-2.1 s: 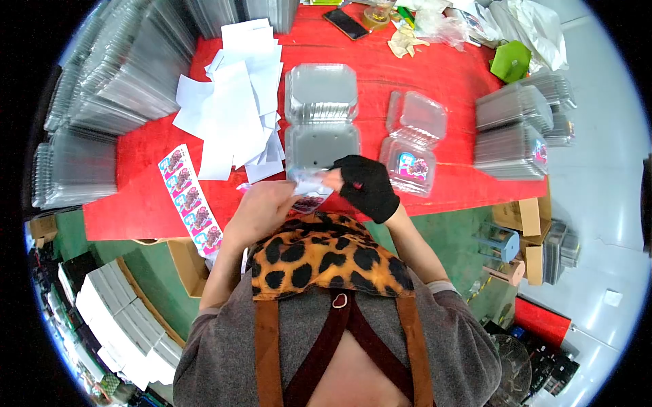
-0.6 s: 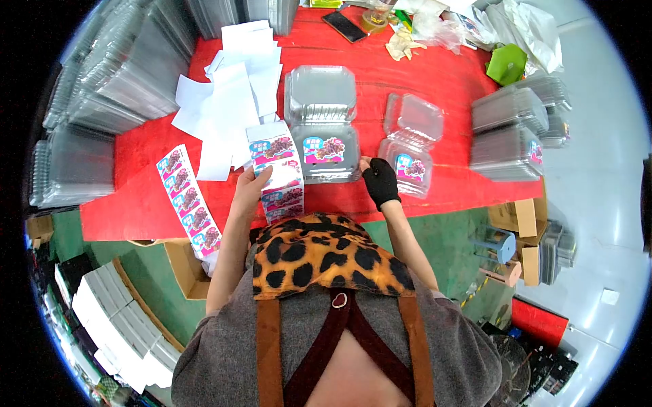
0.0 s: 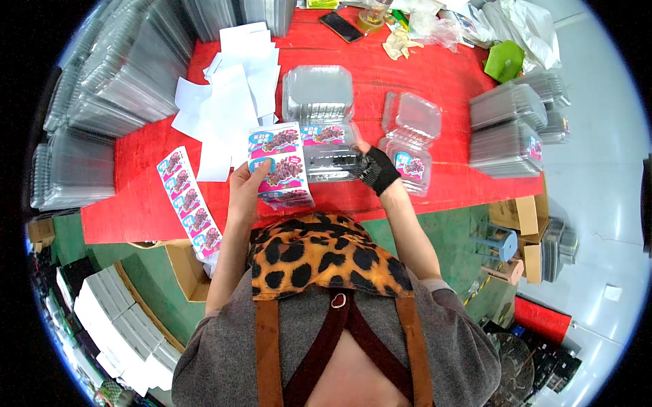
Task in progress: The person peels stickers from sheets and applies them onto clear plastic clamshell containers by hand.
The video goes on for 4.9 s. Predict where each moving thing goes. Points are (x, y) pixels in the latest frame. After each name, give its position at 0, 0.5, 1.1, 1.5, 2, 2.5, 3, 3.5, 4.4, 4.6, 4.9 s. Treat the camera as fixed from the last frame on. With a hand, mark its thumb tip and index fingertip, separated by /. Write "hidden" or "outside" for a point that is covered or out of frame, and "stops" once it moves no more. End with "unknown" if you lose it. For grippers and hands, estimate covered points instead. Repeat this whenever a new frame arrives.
grape sticker sheet: (279, 165) (274, 164) (294, 164) (316, 162) (294, 177) (249, 167) (263, 163) (265, 164) (284, 170) stops
clear plastic clamshell: (320, 116) (353, 111) (411, 140) stops
pink and blue grape sticker: (323, 134) (349, 146) (413, 166) stops
pink and blue grape sticker: (274, 141) (260, 136) (288, 137) (315, 151) (333, 138) (317, 144) (330, 132) (317, 147) (323, 139) (324, 127) (318, 135)
pink and blue grape sticker: (278, 171) (272, 161) (295, 167) (313, 187) (278, 177) (250, 170) (261, 163) (262, 161) (279, 159) (272, 153) (272, 158)
pink and blue grape sticker: (284, 193) (284, 187) (298, 192) (286, 194) (272, 196) (260, 199) (274, 193) (275, 190) (290, 187) (285, 179) (286, 185)
pink and blue grape sticker: (288, 207) (289, 204) (298, 205) (289, 209) (278, 213) (268, 217) (289, 212) (289, 210) (295, 207) (296, 199) (299, 204)
left hand: (266, 161)/(272, 159) (264, 163)/(269, 159) (287, 168)/(292, 165) (308, 182)/(314, 178) (277, 191)/(277, 185) (240, 170)/(246, 166) (252, 166)/(258, 169) (252, 164)/(260, 167) (270, 158)/(277, 160) (263, 154)/(271, 157) (264, 160)/(271, 164)
right hand: (356, 142)/(342, 145) (375, 162)/(381, 142) (430, 175)/(441, 171) (333, 178)/(333, 154) (350, 140)/(350, 135) (326, 153)/(323, 147) (343, 139)/(340, 134) (323, 160)/(321, 152) (369, 154)/(363, 150) (378, 143)/(364, 143) (345, 141)/(341, 132)

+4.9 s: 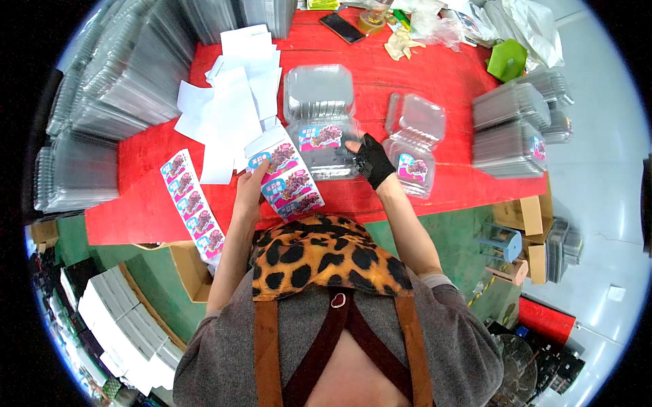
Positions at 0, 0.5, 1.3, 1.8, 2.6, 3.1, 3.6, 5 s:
grape sticker sheet: (282, 171) (276, 168) (314, 165) (302, 191) (302, 200) (294, 185) (291, 173) (260, 177)
clear plastic clamshell: (321, 117) (418, 114) (412, 145) stops
pink and blue grape sticker: (320, 137) (405, 145) (413, 168) stops
pink and blue grape sticker: (273, 161) (268, 149) (314, 158) (298, 181) (311, 197) (307, 184) (317, 172) (323, 142)
pink and blue grape sticker: (287, 187) (280, 176) (311, 186) hidden hidden hidden hidden (259, 167)
pink and blue grape sticker: (301, 207) (287, 200) hidden hidden hidden hidden hidden (266, 195)
left hand: (265, 162)/(272, 167) (268, 168)/(271, 162) (305, 183)/(307, 176) (302, 188)/(304, 188) (310, 208)/(298, 208) (307, 206)/(300, 206) (310, 197)/(303, 198) (250, 163)/(255, 159)
right hand: (346, 143)/(342, 134) (429, 153)/(432, 141) (369, 183)/(377, 162) (328, 198)/(328, 189) (330, 206)/(326, 195) (320, 203)/(320, 194) (341, 163)/(332, 164) (314, 162)/(316, 153)

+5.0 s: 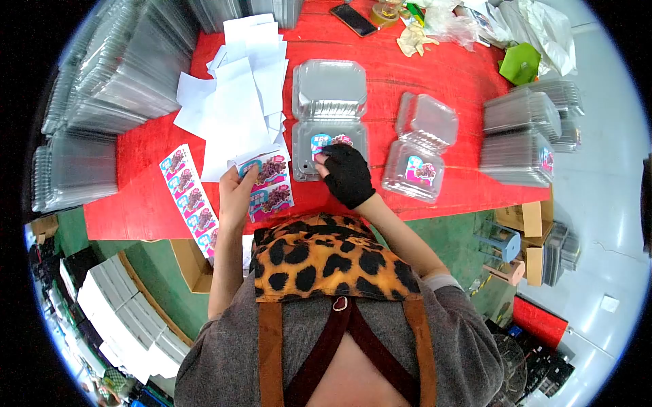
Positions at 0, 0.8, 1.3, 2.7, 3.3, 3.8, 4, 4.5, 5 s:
grape sticker sheet: (265, 181) (290, 176) (262, 163) (269, 192) (269, 172) (279, 160) (264, 159) (268, 155) (263, 149)
clear plastic clamshell: (330, 120) (331, 117) (328, 115) (425, 152) stops
pink and blue grape sticker: (332, 144) (333, 133) (329, 146) (423, 176) stops
pink and blue grape sticker: (264, 171) (287, 168) (255, 147) (308, 193) (335, 143) (336, 146) (339, 147) (337, 134) (330, 146)
pink and blue grape sticker: (271, 200) (296, 201) (270, 183) (318, 211) (270, 190) (281, 171) (266, 161) (271, 159) (267, 148)
left hand: (255, 167)/(260, 162) (276, 161)/(284, 163) (256, 164)/(255, 154) (306, 210)/(303, 205) (264, 183)/(268, 178) (272, 170)/(274, 179) (258, 167)/(263, 173) (262, 174)/(267, 187) (262, 175)/(270, 182)
right hand: (322, 165)/(324, 156) (388, 154)/(379, 150) (355, 161)/(358, 141) (330, 205)/(326, 192) (344, 156)/(344, 148) (331, 170)/(328, 151) (370, 160)/(379, 149) (391, 155)/(379, 158) (355, 162)/(361, 140)

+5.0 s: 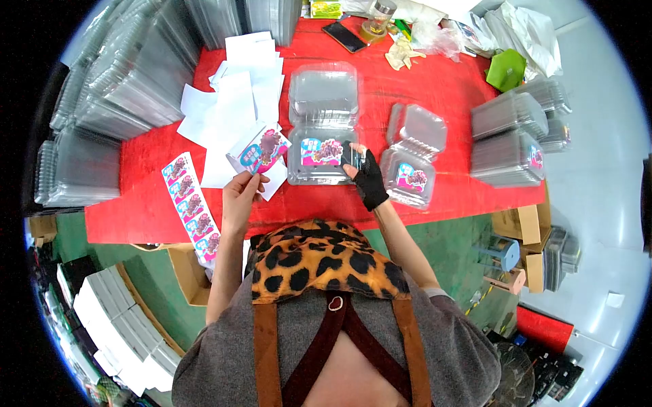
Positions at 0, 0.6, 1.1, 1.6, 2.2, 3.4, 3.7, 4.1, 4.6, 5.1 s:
grape sticker sheet: (260, 153) (275, 153) (300, 166) (280, 169) (276, 176) (230, 110) (220, 123) stops
clear plastic clamshell: (324, 124) (415, 156) stops
clear plastic clamshell: hidden (328, 128) (328, 128) (328, 128) (328, 128) (328, 128) (328, 128) (328, 128) (326, 141) (322, 140)
pink and blue grape sticker: (322, 153) (417, 178) (412, 181) stops
pink and blue grape sticker: (263, 151) (281, 151) (313, 168) (302, 171) (316, 174) (329, 149) (330, 150) (332, 152) (329, 167) (328, 159)
left hand: (258, 175)/(266, 182) (276, 173)/(280, 178) (304, 189)/(305, 193) (301, 191)/(303, 192) (304, 195)/(304, 195) (238, 108)/(239, 98) (310, 171)/(316, 151) (297, 170)/(290, 149) (296, 191)/(288, 170) (201, 164)/(191, 160)
right hand: (346, 166)/(351, 146) (445, 184)/(442, 178) (360, 183)/(361, 172) (316, 194)/(315, 184) (336, 162)/(328, 171) (328, 162)/(327, 156) (326, 170)/(325, 159) (364, 167)/(367, 165) (366, 182)/(367, 181) (350, 162)/(344, 153)

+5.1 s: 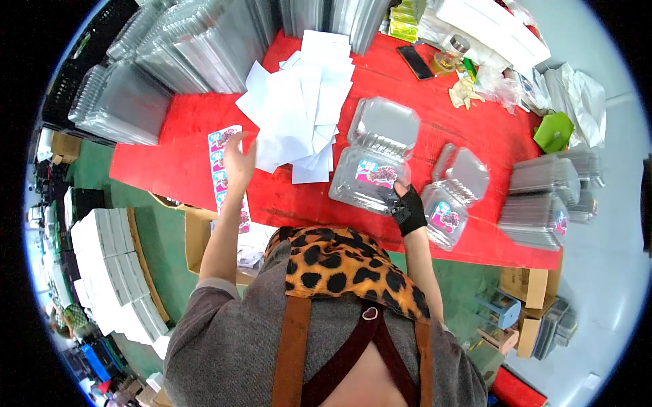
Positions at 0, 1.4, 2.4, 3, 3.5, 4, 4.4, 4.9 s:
grape sticker sheet: (223, 179) (305, 162) (346, 203) (302, 174) (329, 181) (337, 184) (335, 183) (314, 171)
clear plastic clamshell: (375, 155) (456, 196) stops
pink and blue grape sticker: (377, 174) (451, 219) stops
pink and blue grape sticker: (223, 138) (309, 126) (353, 200) (378, 172) (374, 178) (373, 179) (373, 179) (374, 168)
pink and blue grape sticker: (218, 159) (303, 159) (356, 212) (301, 171) (329, 174) (337, 178) (334, 175) (308, 149)
left hand: (254, 141)/(245, 134) (301, 154)/(303, 157) (349, 209)/(344, 208) (299, 165)/(303, 170) (326, 169)/(329, 176) (331, 175)/(335, 178) (328, 172)/(332, 176) (300, 148)/(308, 153)
right hand: (397, 183)/(393, 172) (473, 228)/(467, 219) (371, 209)/(371, 199) (385, 187)/(384, 179) (352, 200)/(353, 189) (400, 201)/(407, 198) (407, 202)/(403, 202) (398, 179)/(392, 173)

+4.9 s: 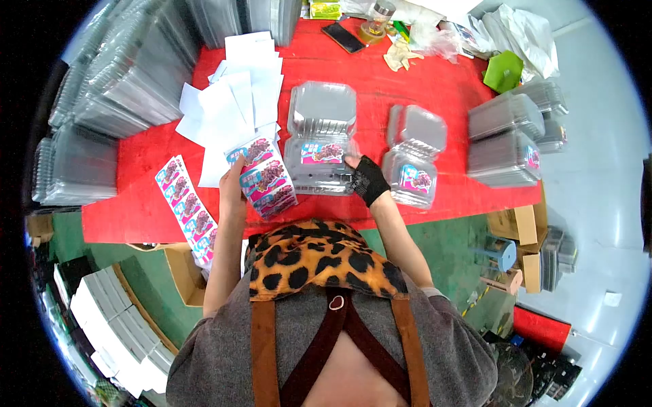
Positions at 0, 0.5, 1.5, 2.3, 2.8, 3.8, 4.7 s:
grape sticker sheet: (262, 175) (274, 163) (302, 196) (262, 173) (299, 173) (288, 178) (290, 172)
clear plastic clamshell: (322, 135) (389, 128) (408, 154) (408, 154) (408, 154) (408, 154) hidden
clear plastic clamshell: hidden (331, 136) (331, 136) (331, 136) (331, 136) (340, 136) (418, 157)
pink and blue grape sticker: (322, 154) (380, 167) (412, 182) (412, 182) (412, 182) (412, 182) hidden
pink and blue grape sticker: (252, 155) (270, 145) (305, 187) (322, 158) (328, 159) (338, 143) (420, 181)
left hand: (242, 157)/(251, 159) (267, 168)/(271, 165) (305, 196)/(303, 195) (251, 178)/(254, 178) (291, 175)/(295, 181) (271, 158)/(280, 161) (282, 170)/(287, 166)
right hand: (348, 157)/(341, 153) (407, 169)/(409, 154) (317, 196)/(312, 179) (328, 169)/(328, 166) (329, 177)/(333, 157) (383, 149)/(362, 153) (448, 186)/(440, 180)

